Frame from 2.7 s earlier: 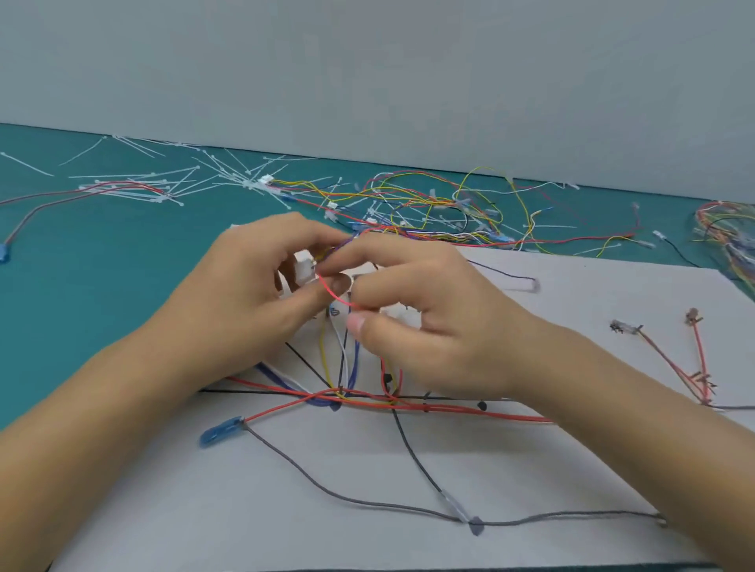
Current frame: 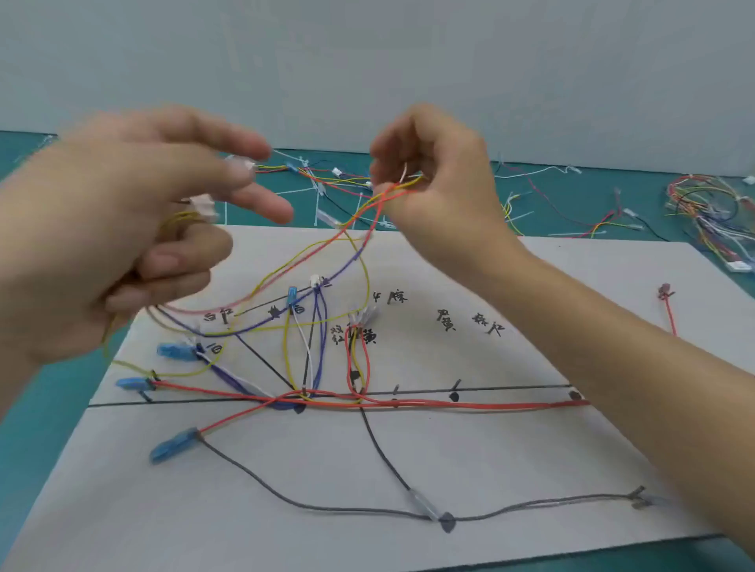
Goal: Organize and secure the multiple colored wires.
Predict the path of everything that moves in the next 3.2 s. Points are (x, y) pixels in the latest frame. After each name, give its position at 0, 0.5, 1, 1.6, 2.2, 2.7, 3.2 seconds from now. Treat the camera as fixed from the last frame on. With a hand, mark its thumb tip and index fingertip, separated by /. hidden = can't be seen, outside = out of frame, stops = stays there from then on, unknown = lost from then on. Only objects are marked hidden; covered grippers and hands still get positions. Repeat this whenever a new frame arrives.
red, yellow and blue wire harness with white connector: (283, 262) (279, 204) hidden hidden hidden hidden hidden
left hand: (251, 172)/(267, 164) (343, 163)/(343, 191) unknown
right hand: (383, 195)/(376, 163) (386, 195)/(388, 129) unknown

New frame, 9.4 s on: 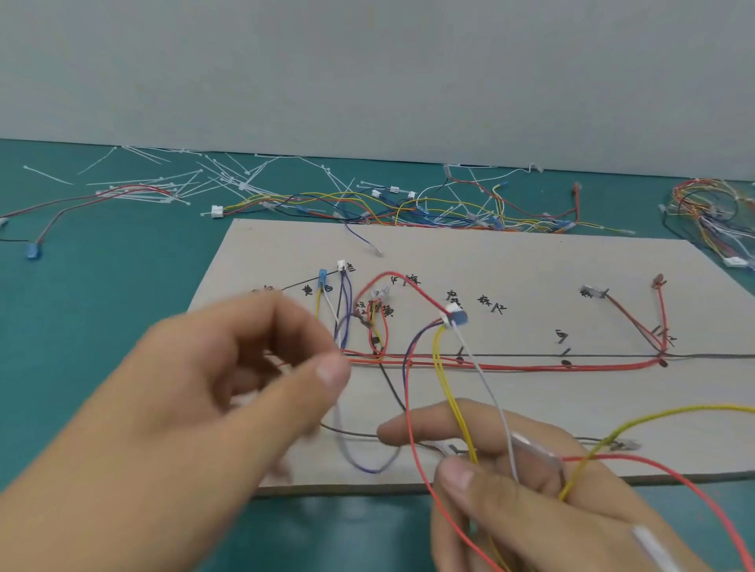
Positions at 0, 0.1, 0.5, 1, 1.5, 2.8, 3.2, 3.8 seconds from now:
red, yellow and blue wire harness with white connector: hidden hidden (411, 345) (399, 343) (423, 371) hidden hidden hidden

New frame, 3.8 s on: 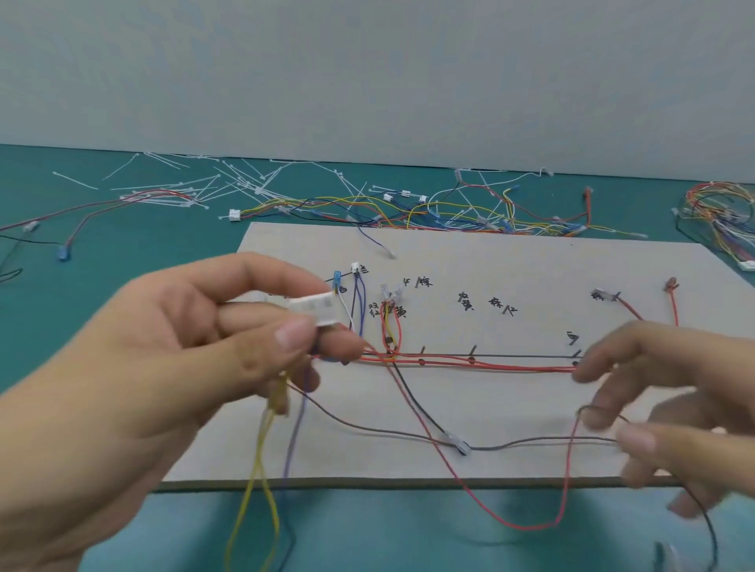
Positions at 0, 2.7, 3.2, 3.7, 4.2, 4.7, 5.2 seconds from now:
red, yellow and blue wire harness with white connector: hidden hidden hidden hidden (221, 258) (228, 315) (227, 335)

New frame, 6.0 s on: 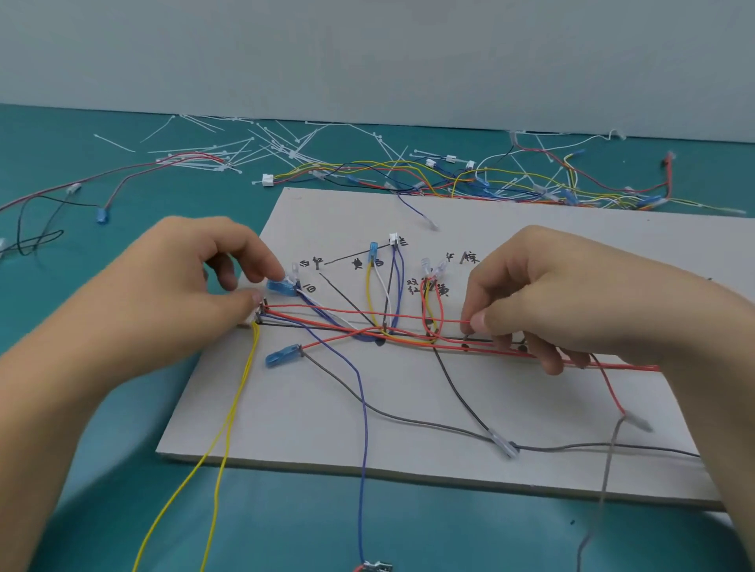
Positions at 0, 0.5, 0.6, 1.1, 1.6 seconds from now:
red, yellow and blue wire harness with white connector: (262, 318) (261, 321) (332, 349) (343, 357) (349, 361)
left hand: (254, 300)/(286, 268) (392, 293)/(402, 292) (394, 310)/(401, 314) (393, 322)/(400, 325) (405, 334)/(410, 340)
right hand: (479, 318)/(474, 330) (496, 315)/(490, 320) (507, 313)/(487, 317) (508, 313)/(508, 321) (555, 334)/(529, 335)

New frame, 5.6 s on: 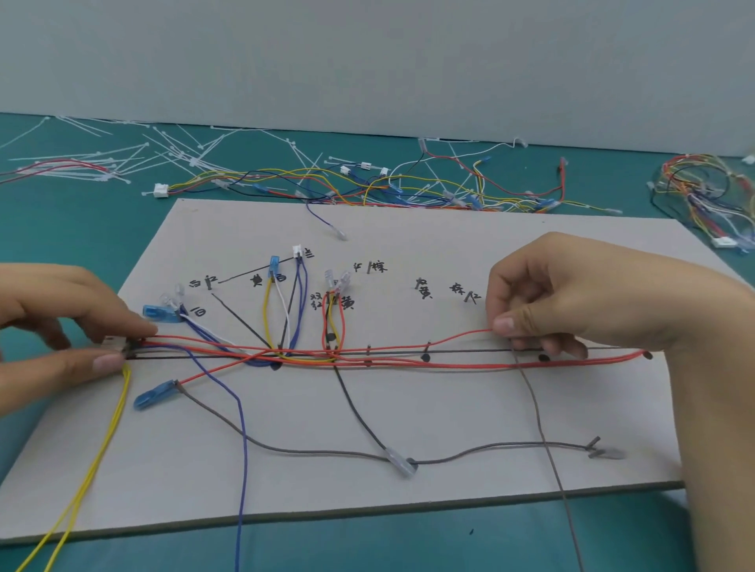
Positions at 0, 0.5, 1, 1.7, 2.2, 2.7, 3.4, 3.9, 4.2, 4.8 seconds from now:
red, yellow and blue wire harness with white connector: (132, 350) (132, 349) (233, 394) (137, 348) (136, 347) (137, 345) (139, 344) (140, 344) (138, 341) (132, 333)
right hand: (495, 326)/(503, 331) (480, 326)/(494, 336) (477, 311)/(489, 319) (488, 301)/(485, 311) (477, 282)/(486, 303) (481, 278)/(488, 305) (481, 279)/(484, 303) (487, 284)/(490, 307) (487, 280)/(488, 305) (480, 287)/(482, 295)

